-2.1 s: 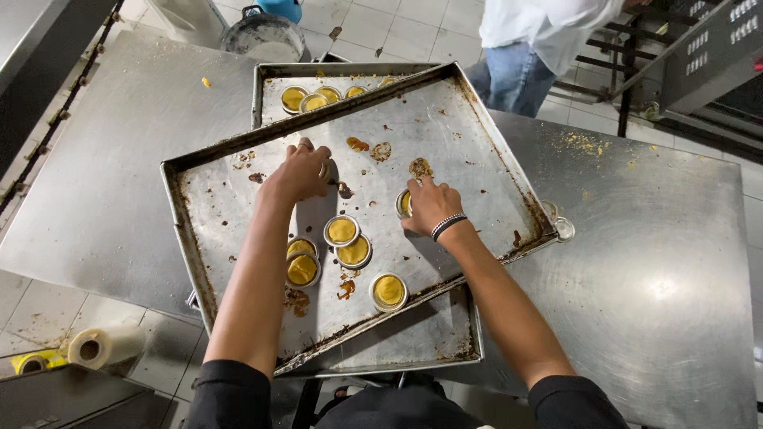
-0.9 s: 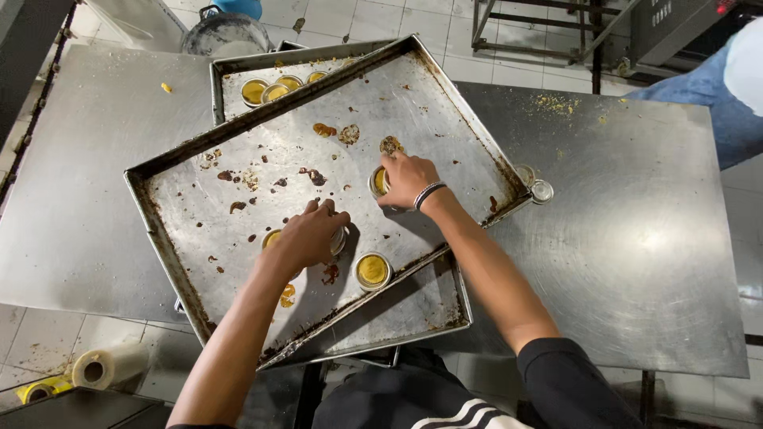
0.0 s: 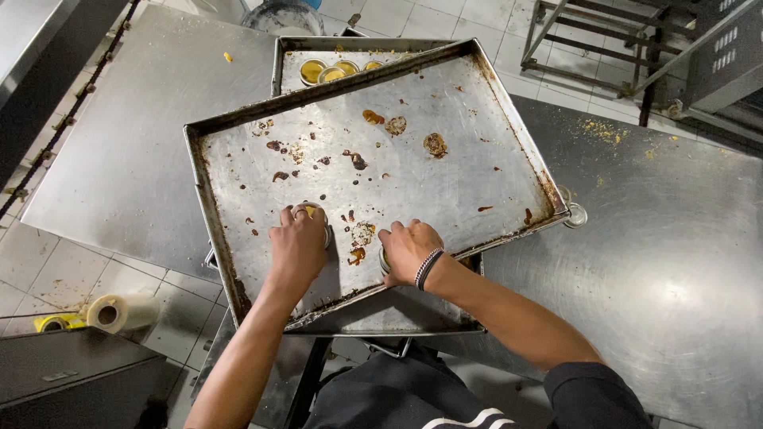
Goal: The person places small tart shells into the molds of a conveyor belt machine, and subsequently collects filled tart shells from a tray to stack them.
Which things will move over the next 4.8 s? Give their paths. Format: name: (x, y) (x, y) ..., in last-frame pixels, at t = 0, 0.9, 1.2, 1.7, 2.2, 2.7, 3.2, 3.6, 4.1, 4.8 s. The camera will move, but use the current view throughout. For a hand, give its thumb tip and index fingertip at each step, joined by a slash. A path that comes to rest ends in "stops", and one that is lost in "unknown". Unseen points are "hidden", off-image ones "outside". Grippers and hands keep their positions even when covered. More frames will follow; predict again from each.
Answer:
stack of metal tart tins: (311, 226) (311, 217) (288, 220) (193, 314) outside outside outside outside outside outside
stack of metal tart tins: (390, 259) (390, 257) (386, 257) (414, 246) (222, 372) outside outside outside outside outside
left hand: (310, 248)/(316, 228) (314, 226)/(307, 210) (316, 211)/(314, 211) (182, 328)/(195, 270) outside outside outside outside outside outside
right hand: (387, 290)/(390, 247) (385, 283)/(396, 246) (377, 285)/(392, 237) (405, 273)/(423, 229) (228, 399)/(219, 357) outside outside outside outside outside

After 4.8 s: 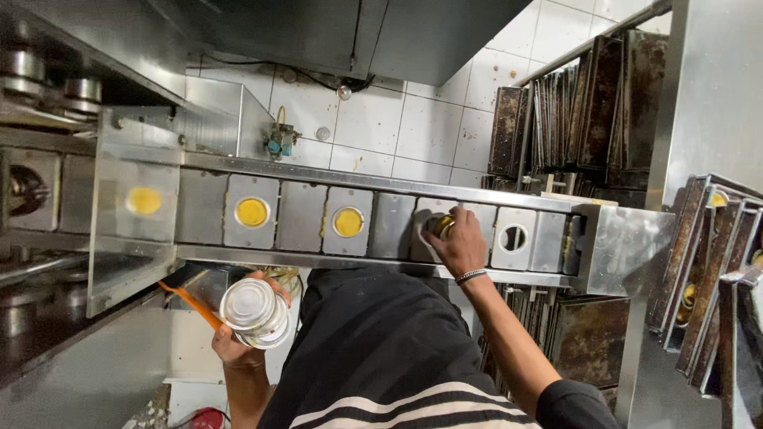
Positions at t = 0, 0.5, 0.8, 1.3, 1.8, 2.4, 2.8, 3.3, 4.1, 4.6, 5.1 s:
stack of metal tart tins: (254, 312) (273, 305) (261, 305) (262, 308) (268, 307) (265, 311) (263, 307) (251, 321) (245, 333) (232, 350) (234, 370)
stack of metal tart tins: (442, 226) (401, 223) (409, 235) (365, 222) (392, 221) (405, 241) (399, 222) (330, 235) (304, 213) (260, 211) (242, 210)
left hand: (227, 333)/(261, 282) (245, 322)/(280, 274) (232, 323)/(266, 275) (233, 325)/(267, 277) (241, 326)/(273, 277) (238, 331)/(270, 280) (234, 327)/(267, 277) (225, 341)/(253, 289) (218, 356)/(244, 304) (209, 378)/(229, 321) (215, 398)/(229, 345)
right hand: (425, 239)/(453, 220) (397, 246)/(393, 214) (397, 254)/(403, 222) (351, 243)/(351, 222) (382, 240)/(386, 209) (391, 239)/(398, 211) (382, 246)/(389, 209) (319, 253)/(316, 245) (312, 240)/(293, 212) (265, 231)/(238, 198) (246, 235)/(233, 214)

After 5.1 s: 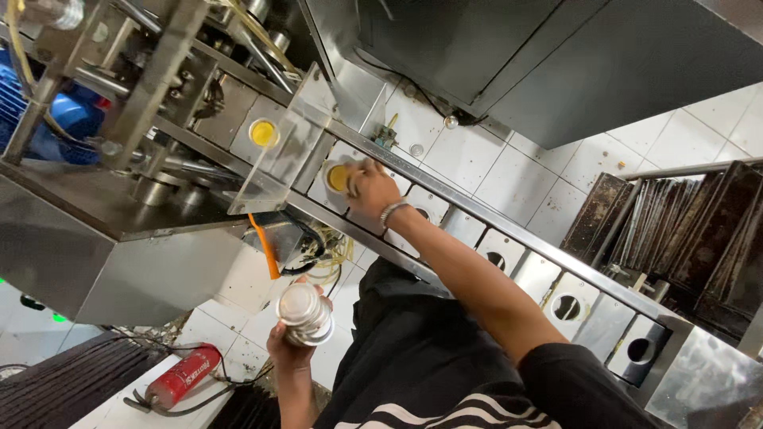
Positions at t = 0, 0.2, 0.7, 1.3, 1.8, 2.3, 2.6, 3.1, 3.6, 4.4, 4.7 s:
stack of metal tart tins: (305, 313) (329, 274) (375, 198) (329, 182) (369, 201) (341, 199) (314, 194) (309, 189) (409, 231) (439, 246) (440, 245)
stack of metal tart tins: (356, 184) (400, 201) (526, 281) (510, 284) stops
left hand: (285, 329)/(307, 291) (330, 280)/(341, 255) (387, 219)/(375, 188) (337, 197)/(331, 173) (376, 215)/(365, 196) (358, 214)/(353, 187) (339, 206)/(330, 181) (337, 200)/(315, 183) (433, 232)/(428, 218) (433, 227)/(473, 230) (433, 228)/(471, 226)
right hand: (351, 206)/(347, 184) (385, 220)/(399, 197) (509, 279)/(525, 275) (488, 287)/(508, 269) (489, 288)/(509, 272) (492, 288)/(511, 270) (490, 288)/(511, 269) (489, 290)/(510, 273) (490, 286)/(509, 269) (491, 291)/(505, 277) (492, 290)/(506, 276)

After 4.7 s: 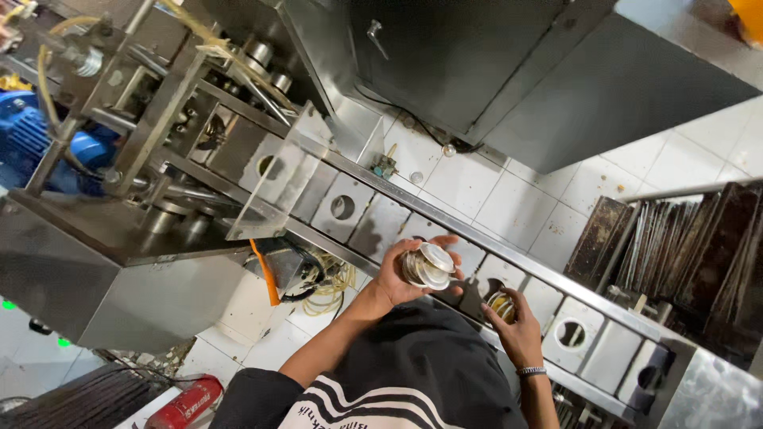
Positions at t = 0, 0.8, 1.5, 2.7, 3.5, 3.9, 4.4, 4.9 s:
stack of metal tart tins: (427, 266) (364, 225) (398, 242) (390, 235) (380, 259) (379, 253) (412, 251) (398, 243)
stack of metal tart tins: (502, 306) (511, 320) (511, 320) (479, 281) (501, 287) (473, 278) (455, 280) (463, 280)
left hand: (419, 249)/(457, 247) (368, 248)/(361, 222) (400, 263)/(404, 236) (399, 261)/(403, 232) (398, 260)/(387, 252) (390, 249)/(384, 246) (426, 272)/(429, 241) (406, 266)/(413, 238)
right hand: (485, 311)/(499, 298) (487, 321)/(509, 306) (485, 323)/(508, 306) (470, 296)/(484, 276) (491, 299)/(507, 280) (455, 289)/(474, 272) (443, 291)/(457, 267) (459, 290)/(460, 274)

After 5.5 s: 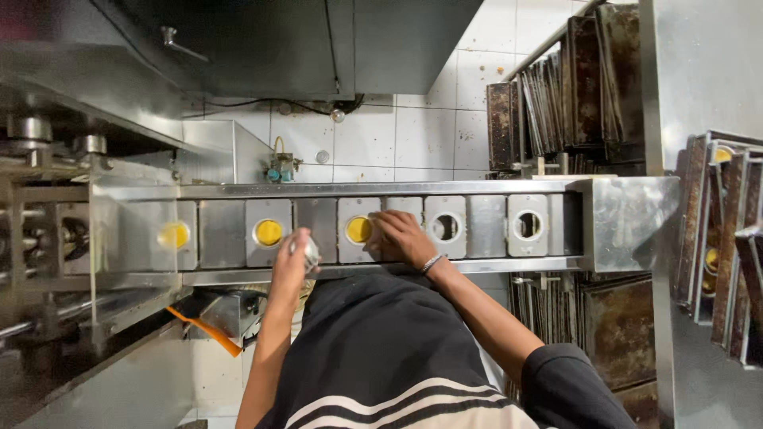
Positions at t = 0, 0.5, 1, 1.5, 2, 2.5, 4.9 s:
stack of metal tart tins: (305, 253) (348, 249) (462, 225) (423, 232) (474, 233) (449, 230) hidden
stack of metal tart tins: (379, 235) (410, 224) hidden hidden hidden hidden hidden
left hand: (303, 238)/(310, 239) (351, 247)/(353, 235) (463, 244)/(473, 217) (438, 242)/(429, 220) (495, 240)/(471, 221) (466, 231)/(444, 215) (699, 287)/(696, 267)
right hand: (378, 241)/(372, 225) (393, 244)/(401, 214) (554, 278)/(558, 268) (719, 315)/(716, 301) outside outside unknown

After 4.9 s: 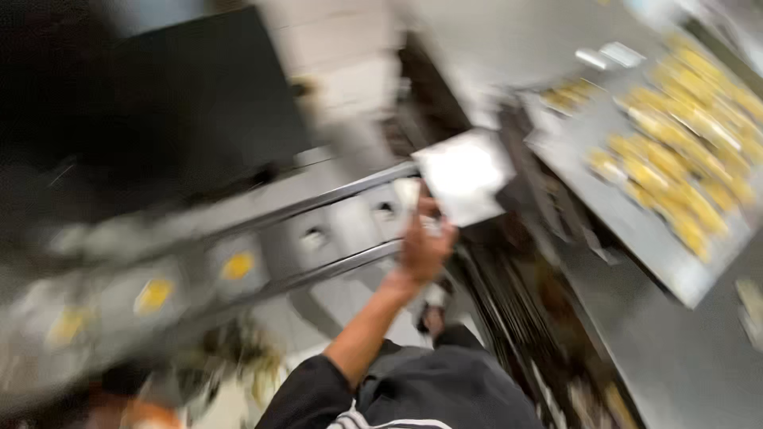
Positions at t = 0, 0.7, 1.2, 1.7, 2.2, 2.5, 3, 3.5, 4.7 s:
left hand: (450, 225)/(439, 207) outside outside outside outside outside outside outside unknown

